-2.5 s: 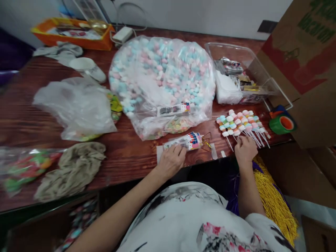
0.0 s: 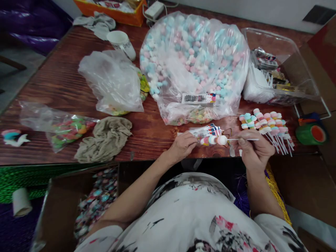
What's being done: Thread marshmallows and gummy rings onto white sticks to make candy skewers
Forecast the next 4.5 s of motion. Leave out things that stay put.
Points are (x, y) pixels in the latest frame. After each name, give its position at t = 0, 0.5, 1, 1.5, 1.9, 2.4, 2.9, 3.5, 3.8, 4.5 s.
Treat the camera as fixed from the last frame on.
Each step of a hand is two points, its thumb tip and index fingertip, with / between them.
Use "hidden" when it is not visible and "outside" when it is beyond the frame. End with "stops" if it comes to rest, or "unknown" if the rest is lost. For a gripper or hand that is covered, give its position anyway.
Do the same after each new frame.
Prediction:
marshmallow skewer on white stick: (216, 140) (216, 145) (207, 150) (199, 154) (190, 165) (185, 161) (178, 171) (180, 176) (181, 179) (198, 165)
clear printed candy wrapper: (200, 139) (202, 146) (201, 152) (198, 155) (191, 165) (184, 165) (176, 174) (179, 178) (180, 180) (196, 167)
left hand: (197, 143)/(198, 146) (209, 155)/(206, 150) (212, 164)/(204, 152) (211, 167)/(204, 157) (198, 154)/(196, 156) (190, 146)/(193, 152) (192, 156)/(187, 165) (189, 165)/(188, 167) (195, 166)/(189, 175) (204, 160)/(202, 165)
right hand: (239, 140)/(239, 140) (246, 141)/(248, 140) (226, 139)/(227, 142) (200, 149)/(204, 153) (199, 148)/(202, 153) (193, 149)/(192, 152) (200, 147)/(196, 143) (194, 161)/(198, 166) (201, 168)/(195, 167) (229, 145)/(228, 146)

